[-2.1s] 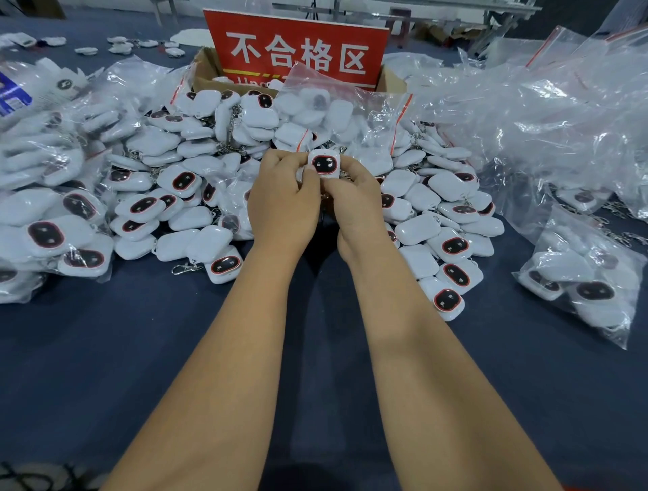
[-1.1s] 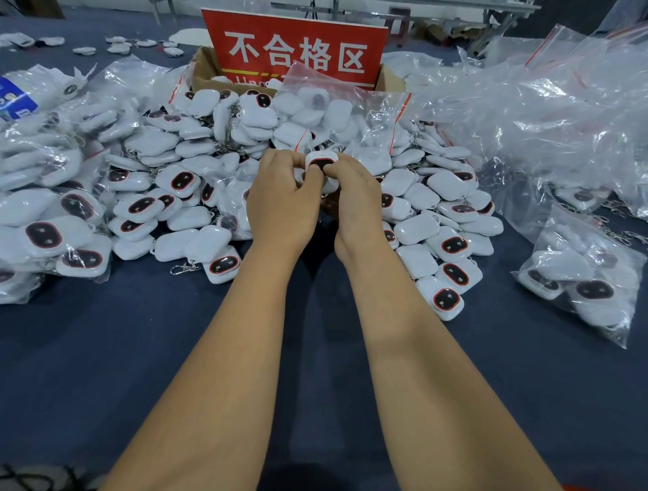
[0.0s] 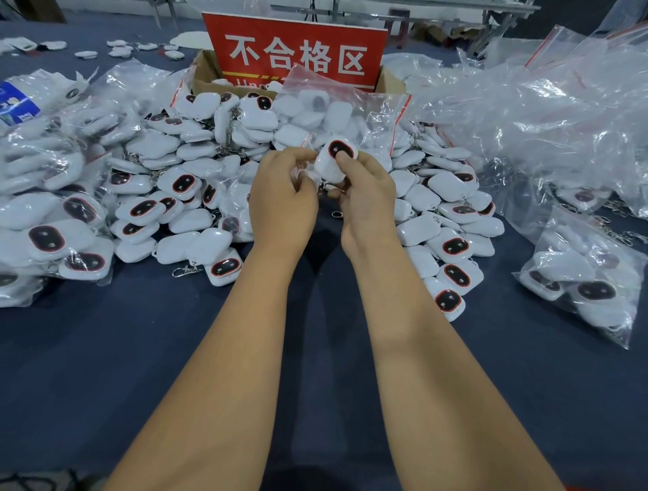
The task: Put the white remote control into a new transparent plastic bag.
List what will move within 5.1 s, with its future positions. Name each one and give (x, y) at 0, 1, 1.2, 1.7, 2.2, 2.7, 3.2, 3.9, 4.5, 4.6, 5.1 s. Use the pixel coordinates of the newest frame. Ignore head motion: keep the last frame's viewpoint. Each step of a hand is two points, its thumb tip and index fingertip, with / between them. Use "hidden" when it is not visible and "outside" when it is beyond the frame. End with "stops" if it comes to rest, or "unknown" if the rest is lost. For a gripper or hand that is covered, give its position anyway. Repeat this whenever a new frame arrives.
white remote control: (335, 159) (303, 157) hidden hidden hidden hidden hidden hidden hidden hidden hidden
transparent zip bag filled with remotes: (241, 202) (241, 198) (277, 183) (179, 116) (231, 185) (231, 213) (228, 220) (237, 210) stops
white remote control: (224, 266) (224, 266) (224, 266) (224, 266) (292, 195) (335, 181) (341, 175) (332, 169) (311, 170) (314, 172) (316, 173)
left hand: (303, 175)/(317, 154) (301, 153)/(302, 128) (279, 166)/(281, 152) (134, 23)/(152, 68) (248, 119)/(253, 124) (280, 181)/(302, 178) (290, 184)/(299, 174) (299, 172)/(313, 159) (294, 164)/(298, 167) (298, 163)/(300, 171) (302, 169)/(301, 183)
right hand: (334, 160)/(333, 158) (312, 162)/(286, 179) (332, 172)/(326, 160) (194, 247)/(201, 209) (278, 201)/(276, 194) (324, 179)/(321, 169) (319, 165)/(321, 163) (316, 172)/(313, 175) (309, 179)/(304, 181) (317, 174)/(316, 178) (317, 170)/(316, 175)

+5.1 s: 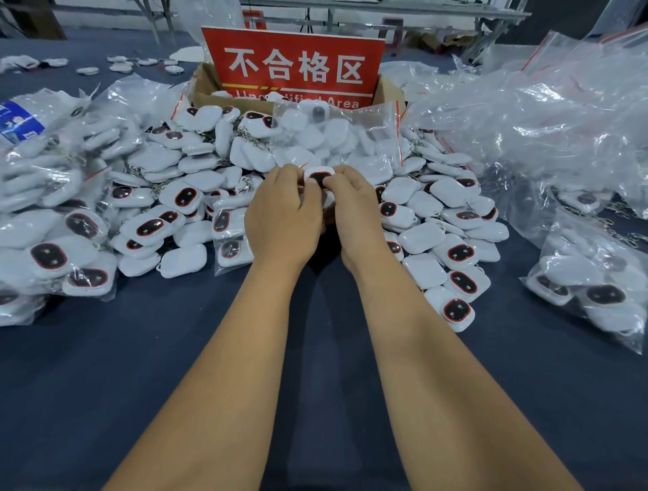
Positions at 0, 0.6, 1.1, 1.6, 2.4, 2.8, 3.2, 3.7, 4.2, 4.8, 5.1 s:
transparent zip bag filled with remotes: (238, 223) (237, 222) (269, 218) (267, 219) (258, 216) (244, 221) (236, 225) stops
white remote control: (319, 182) (315, 179) (312, 167) hidden hidden hidden hidden hidden hidden hidden hidden
white remote control: hidden hidden hidden hidden (312, 226) (304, 215) (334, 180) (319, 175) (318, 181) (321, 186) (320, 186)
left hand: (305, 179)/(304, 192) (307, 174)/(308, 185) (278, 172)/(279, 140) (275, 160)/(277, 139) (268, 196)/(280, 166) (258, 186)/(254, 157) (317, 178)/(324, 145) (309, 175)/(319, 163) (309, 180)/(321, 151) (314, 183)/(325, 161) (318, 185)/(328, 171)
right hand: (320, 179)/(320, 184) (316, 177)/(308, 179) (319, 167)/(332, 158) (292, 188)/(287, 178) (327, 215)/(308, 210) (300, 223)/(290, 210) (322, 180)/(327, 174) (320, 190)/(316, 173) (312, 195)/(318, 173) (320, 184)/(317, 177) (323, 187)/(318, 177)

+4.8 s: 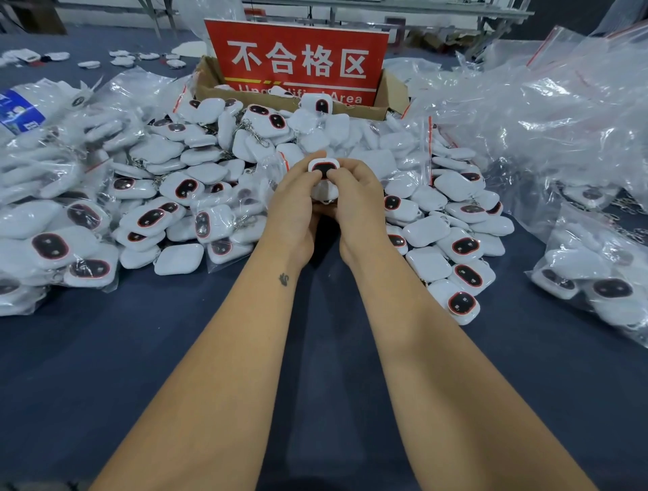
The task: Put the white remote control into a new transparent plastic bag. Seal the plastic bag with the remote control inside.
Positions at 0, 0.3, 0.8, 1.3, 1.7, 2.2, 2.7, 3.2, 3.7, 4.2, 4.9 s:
transparent zip bag filled with remotes: (239, 216) (239, 216) (239, 216) (242, 212) (244, 211) (251, 209) (330, 201) (319, 221) stops
white remote control: (324, 178) (323, 178) (325, 178) (331, 166) (312, 159) (292, 161) hidden hidden hidden hidden hidden
left hand: (318, 175)/(328, 153) (321, 177)/(332, 163) (323, 175)/(334, 163) (293, 171)/(268, 149) (282, 162)/(276, 153) (262, 145)/(281, 130) (301, 155)/(310, 175) (272, 153)/(312, 157) (280, 154)/(319, 164) (274, 147)/(322, 165) (268, 164)/(277, 170)
right hand: (323, 177)/(321, 169) (327, 179)/(322, 169) (326, 177)/(326, 171) (336, 169)/(342, 161) (312, 168)/(321, 161) (291, 181)/(281, 194) (350, 146)/(357, 150) (367, 147)/(353, 161) (366, 154)/(355, 161) (355, 150)/(352, 149) (353, 167)/(381, 157)

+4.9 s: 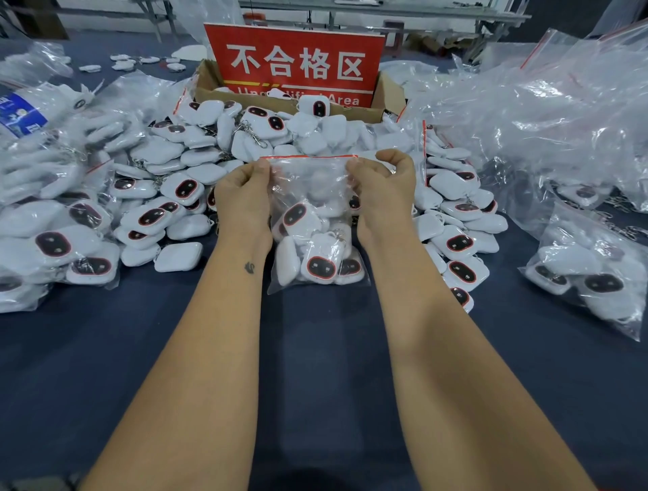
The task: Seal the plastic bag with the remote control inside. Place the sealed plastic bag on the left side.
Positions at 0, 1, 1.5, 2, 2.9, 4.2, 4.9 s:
transparent zip bag filled with remotes: (316, 225) (316, 224) (319, 226) (286, 216) (20, 171) stops
empty transparent zip bag: (383, 151) (383, 151) (383, 151) (383, 151) (383, 151) (284, 133) (237, 108)
left hand: (266, 164)/(275, 169) (294, 160)/(301, 171) (312, 168)/(317, 174) (284, 171)/(286, 170) outside (293, 161)/(303, 145) (242, 170)/(255, 152)
right hand: (349, 166)/(376, 157) (323, 169)/(353, 151) (312, 173)/(347, 146) (281, 151)/(322, 113) (255, 194)/(246, 167) (297, 181)/(292, 152) (318, 180)/(298, 143)

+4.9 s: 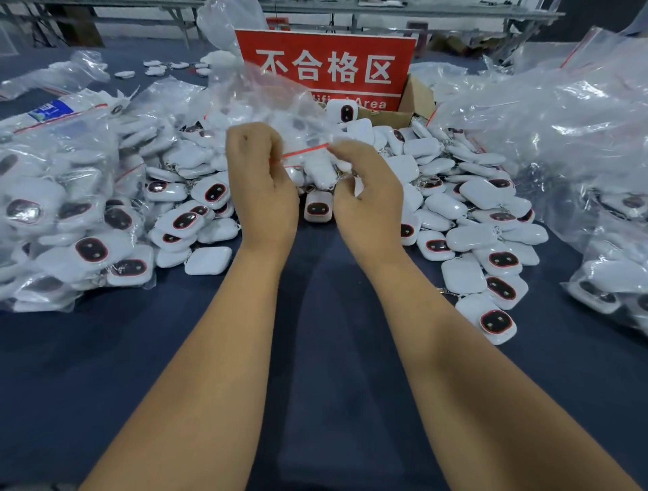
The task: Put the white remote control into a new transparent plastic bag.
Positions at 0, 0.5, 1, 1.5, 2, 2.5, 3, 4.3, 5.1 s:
empty transparent zip bag: (268, 113) (216, 129) (240, 171) (253, 169) (256, 172) (262, 172) (265, 171) (267, 179) (256, 192)
white remote control: (318, 207) (320, 210) (326, 184) (332, 183) (335, 176) (330, 180) (336, 180) (366, 156) (315, 167)
left hand: (271, 176)/(286, 157) (293, 183)/(300, 136) (306, 198)/(307, 179) (312, 205)/(322, 173) (319, 179)/(325, 171) (324, 178)/(330, 184) (328, 174)/(342, 174) (311, 193)/(326, 173) (266, 144)/(272, 138)
right hand: (347, 186)/(328, 149) (321, 210)/(331, 198) (328, 197)/(323, 176) (331, 178)/(336, 165) (326, 192)/(331, 168) (326, 198)/(319, 163) (335, 180)/(327, 161) (367, 150)/(362, 146) (326, 156)/(317, 136)

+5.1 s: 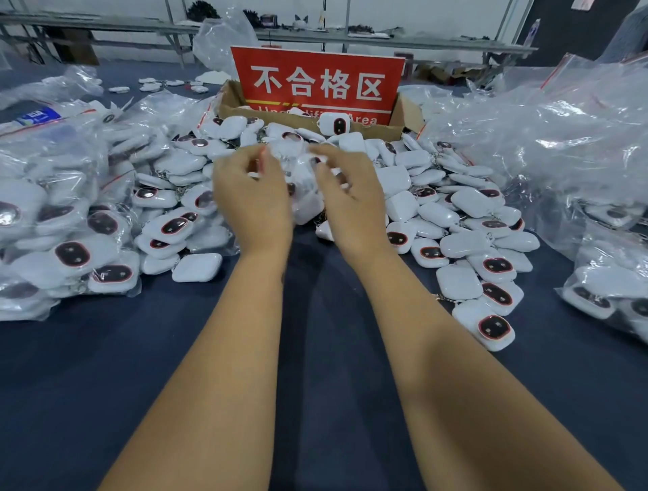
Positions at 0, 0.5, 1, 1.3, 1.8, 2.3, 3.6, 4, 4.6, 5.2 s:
empty transparent zip bag: (248, 197) (237, 206) (226, 210) (242, 213) (247, 210) (249, 209) (250, 209) (251, 209) (248, 208) (238, 209)
white remote control: hidden hidden (345, 182) (325, 162) (327, 171) (333, 172) (330, 181) (330, 181) (349, 163) (323, 176)
left hand: (259, 149)/(266, 145) (289, 198)/(311, 188) (286, 198)/(285, 175) (313, 206)/(327, 213) (306, 188)/(328, 178) (328, 182)/(340, 182) (328, 176)/(335, 180) (330, 176)/(338, 179) (315, 190)/(329, 174) (324, 182)/(322, 150)
right hand: (320, 162)/(311, 142) (309, 223)/(311, 216) (350, 167)/(351, 190) (313, 161)/(320, 176) (321, 173)/(310, 185) (331, 186)/(333, 167) (332, 182)/(321, 171) (329, 183)/(321, 170) (346, 167)/(348, 158) (323, 171)/(330, 168)

